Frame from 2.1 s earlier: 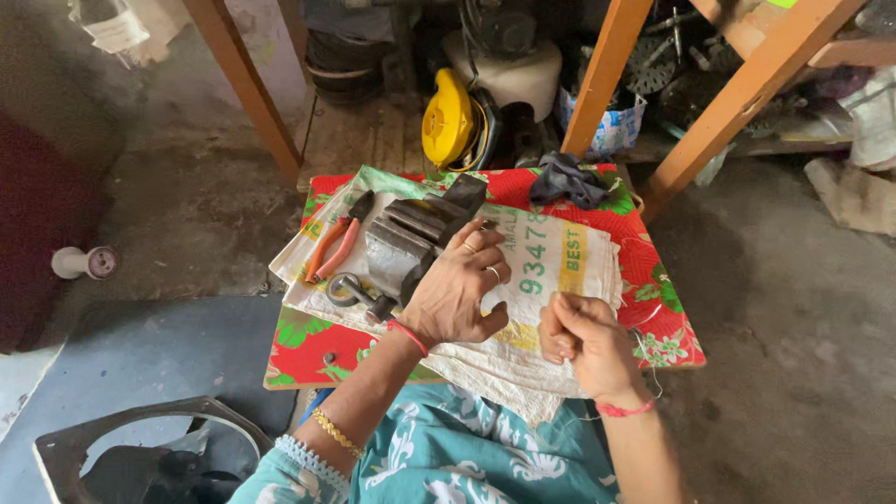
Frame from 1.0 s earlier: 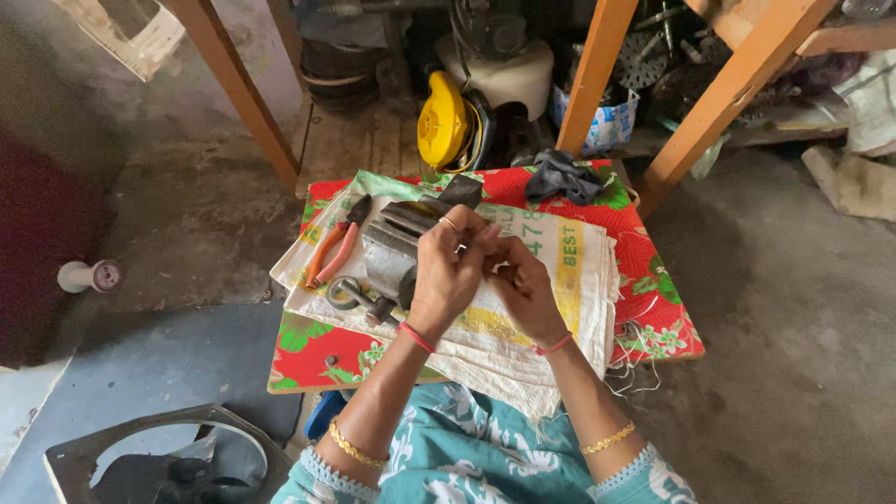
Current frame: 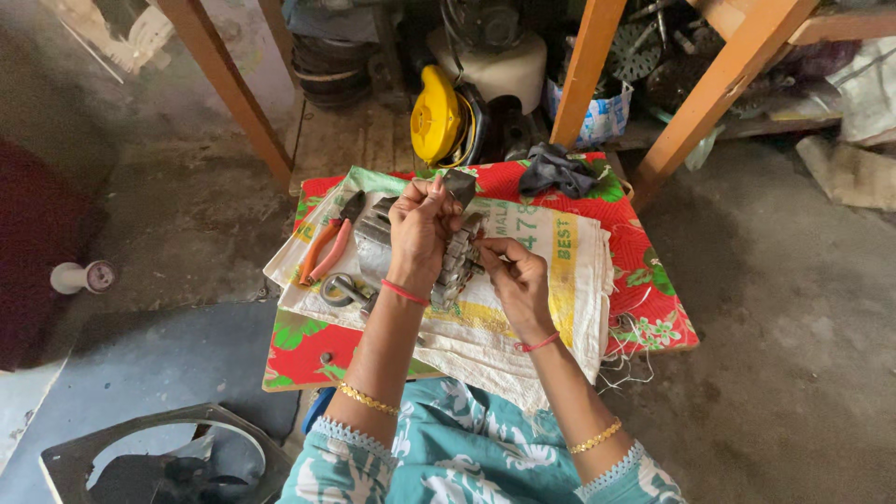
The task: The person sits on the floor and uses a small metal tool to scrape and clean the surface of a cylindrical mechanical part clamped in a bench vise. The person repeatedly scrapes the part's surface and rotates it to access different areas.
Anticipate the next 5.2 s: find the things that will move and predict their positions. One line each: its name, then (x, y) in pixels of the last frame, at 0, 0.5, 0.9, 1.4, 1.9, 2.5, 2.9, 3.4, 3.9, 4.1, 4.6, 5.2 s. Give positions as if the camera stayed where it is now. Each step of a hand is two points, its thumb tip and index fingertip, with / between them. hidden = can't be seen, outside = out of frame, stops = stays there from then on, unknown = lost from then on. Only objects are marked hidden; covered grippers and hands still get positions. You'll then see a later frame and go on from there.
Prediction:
thin copper wire: (469, 241) (490, 247) (486, 248) (481, 218) (484, 236) (487, 250) (490, 270) stops
round slotted metal stator: (459, 262) (459, 262) (459, 262) (459, 262) (459, 262) (459, 262) (459, 262) (467, 245) stops
left hand: (436, 181)/(436, 196) (445, 190)/(442, 205) (451, 194)/(447, 209) (460, 199)/(454, 214) (466, 205)/(457, 215) (454, 185)/(447, 191) (487, 233)/(467, 214) (481, 239)/(452, 205) (484, 241)/(450, 206) (487, 239)/(459, 229) (479, 245)/(455, 239) (483, 236)/(458, 231)
right hand: (485, 255)/(476, 249) (514, 240)/(496, 253) (513, 239)/(500, 255) (557, 220)/(538, 239) (504, 233)/(492, 251) (495, 253)/(500, 282) (499, 274)/(508, 303) (505, 266)/(510, 290) stops

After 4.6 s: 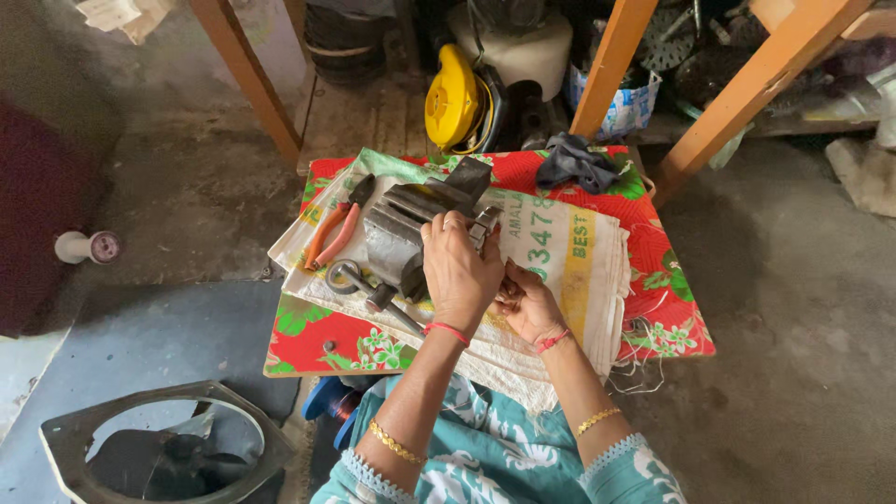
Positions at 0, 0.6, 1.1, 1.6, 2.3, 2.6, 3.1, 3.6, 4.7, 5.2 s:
thin copper wire: (504, 273) (502, 268) (504, 268) (504, 269) (504, 270) (504, 270) (504, 265) hidden hidden (532, 300)
round slotted metal stator: (482, 238) (479, 237) (481, 237) (481, 238) (481, 237) (479, 240) (480, 240) (481, 239) (482, 238) (471, 254)
left hand: (491, 237)/(467, 230) (496, 229)/(470, 222) (500, 247)/(467, 211) (491, 244)/(470, 222) (506, 238)/(458, 205) (493, 241)/(460, 219) (490, 242)/(463, 222) (488, 243)/(465, 223) (489, 248)/(466, 228) (522, 304)/(533, 263)
right hand: (515, 263)/(517, 286) (516, 259)/(519, 284) (517, 262)/(521, 286) (518, 260)/(520, 286) (519, 262)/(522, 287) (519, 262)/(521, 289) (519, 255)/(517, 280) (475, 237)/(482, 235) (477, 229)/(490, 222) (525, 305)/(522, 310)

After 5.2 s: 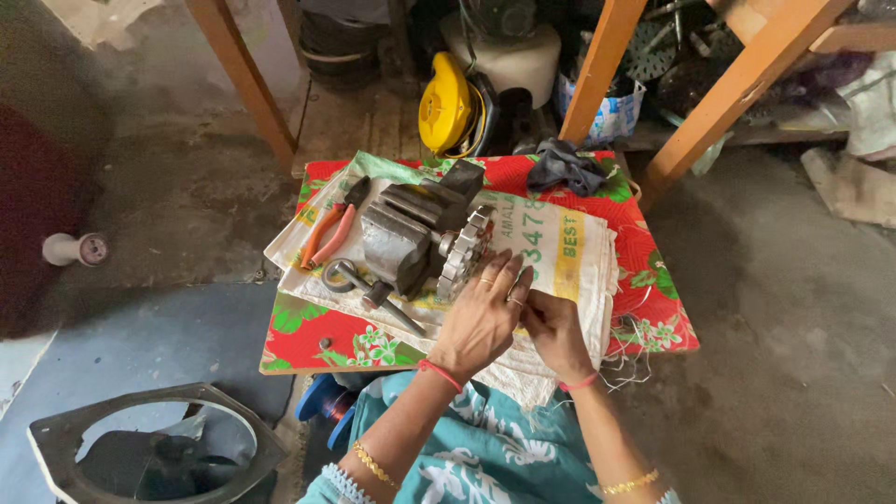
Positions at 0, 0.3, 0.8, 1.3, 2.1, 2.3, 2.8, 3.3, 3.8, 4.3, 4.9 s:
thin copper wire: (524, 300) (527, 289) (534, 290) (532, 289) (472, 236) (471, 237) (498, 236) (496, 234) (488, 269) (504, 284) (519, 277)
left hand: (514, 304)/(525, 263) (498, 300)/(508, 284) (494, 306)/(505, 289) (498, 295)/(502, 286) (478, 181)/(479, 190) (463, 180)/(464, 191) (461, 202)/(463, 205) (465, 219)/(470, 213) (459, 221)/(466, 202) (466, 209)/(461, 188) (501, 284)/(507, 284)
right hand: (516, 305)/(514, 310) (549, 295)/(545, 306) (561, 277)/(557, 267) (561, 274)/(559, 289) (482, 250)/(487, 245) (478, 250)/(482, 245) (514, 240)/(505, 244) (548, 218)/(533, 242) (493, 274)/(495, 289) (512, 292)/(520, 314) (541, 276)/(530, 282)

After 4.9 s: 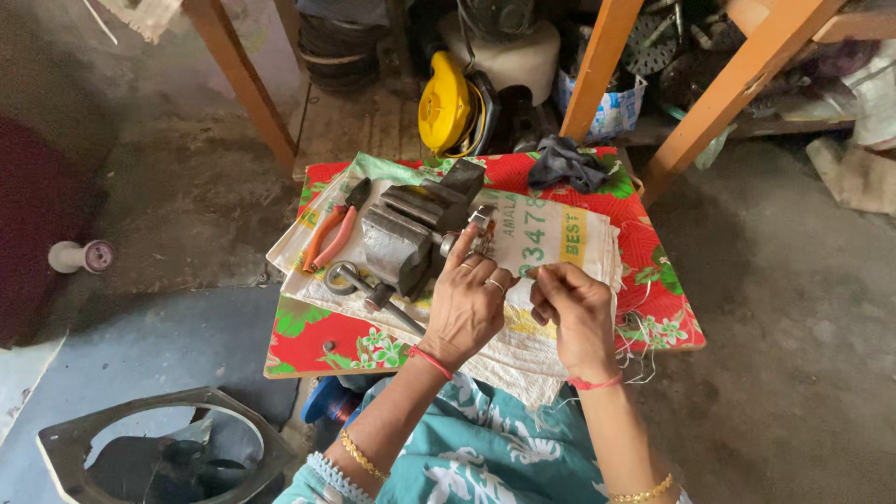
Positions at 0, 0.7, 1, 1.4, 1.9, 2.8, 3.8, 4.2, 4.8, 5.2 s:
thin copper wire: (522, 276) (515, 230) (480, 229) (475, 233) (477, 239) (513, 254) (500, 320) (534, 291) (488, 221) (489, 236)
left hand: (504, 283)/(510, 283) (482, 221)/(486, 230) (478, 209)/(481, 218) (458, 175)/(459, 187) (445, 179)/(445, 193) (468, 205)/(465, 208) (514, 273)/(503, 246) (508, 289)/(500, 278) (472, 212)/(474, 229) (487, 230)/(481, 243)
right hand: (544, 274)/(533, 280) (544, 245)/(542, 240) (483, 248)/(484, 228) (485, 242)/(486, 235) (484, 247)/(484, 246) (523, 257)/(537, 283) (507, 339)/(520, 352) (568, 298)/(594, 318) (512, 237)/(501, 228) (483, 250)/(482, 244)

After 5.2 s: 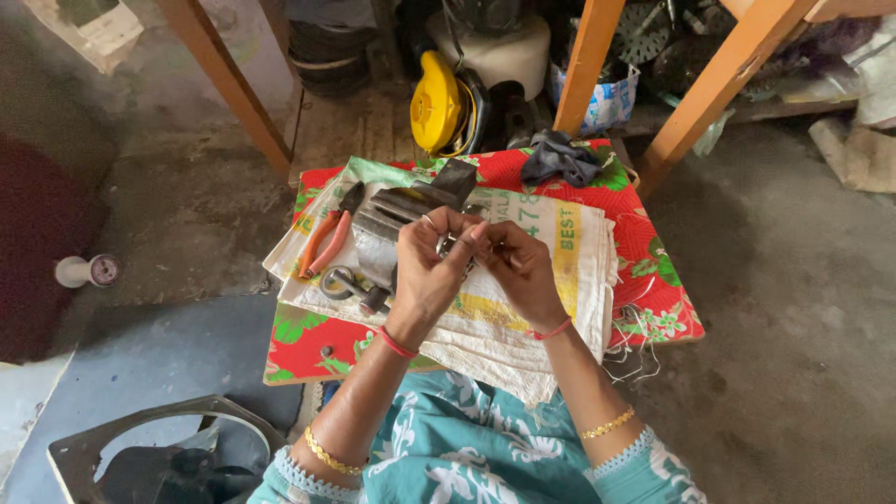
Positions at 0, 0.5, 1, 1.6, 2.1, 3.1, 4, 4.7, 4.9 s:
thin copper wire: (483, 235) (469, 234) (472, 237) (483, 251) (476, 227) (479, 224) (487, 265) (485, 294) (498, 288)
left hand: (480, 229)/(475, 242) (462, 176)/(458, 194) (465, 171)/(460, 191) (444, 172)/(439, 191) (453, 185)/(446, 201) (461, 194)/(457, 198) (453, 196)/(449, 189) (472, 187)/(457, 193) (486, 216)/(464, 206)
right hand: (478, 249)/(477, 243) (477, 243)/(479, 248) (477, 244)/(477, 241) (502, 244)/(494, 250) (486, 233)/(484, 236) (495, 240)/(485, 229) (506, 276)/(495, 267) (501, 302)/(498, 305) (514, 298)/(511, 294)

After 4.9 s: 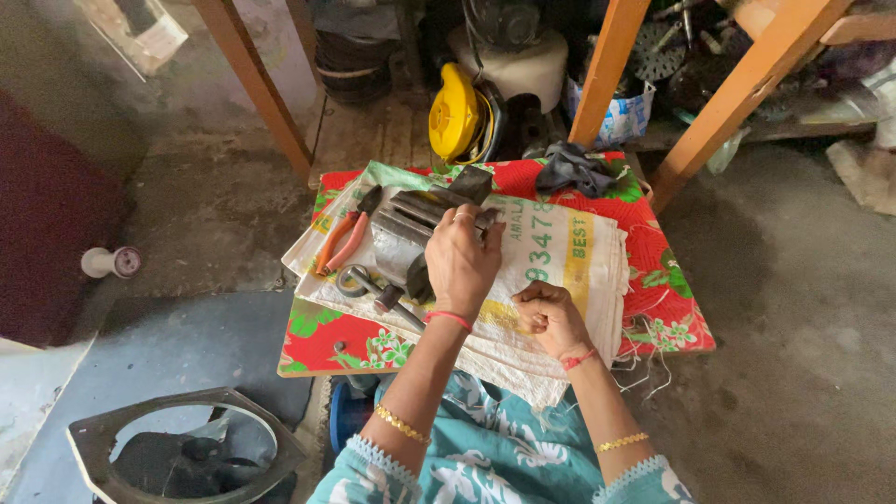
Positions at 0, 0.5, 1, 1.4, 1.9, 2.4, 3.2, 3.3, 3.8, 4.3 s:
thin copper wire: (508, 295) (504, 302) (505, 305) (504, 303) (505, 301) (503, 303) (498, 236) stops
left hand: (500, 222)/(479, 211) (494, 239)/(471, 231) (493, 238)/(470, 230) (494, 236)/(470, 230) (493, 235)/(471, 234) (492, 236)/(467, 242) (490, 241)/(470, 237) stops
right hand: (524, 306)/(521, 301) (522, 315)/(517, 310) (524, 316)/(518, 313) (522, 314)/(516, 311) (522, 312)/(518, 310) (520, 314)/(517, 312) (504, 229)/(498, 242) (505, 234)/(498, 242) (507, 232)/(500, 235) (508, 229)/(508, 237)

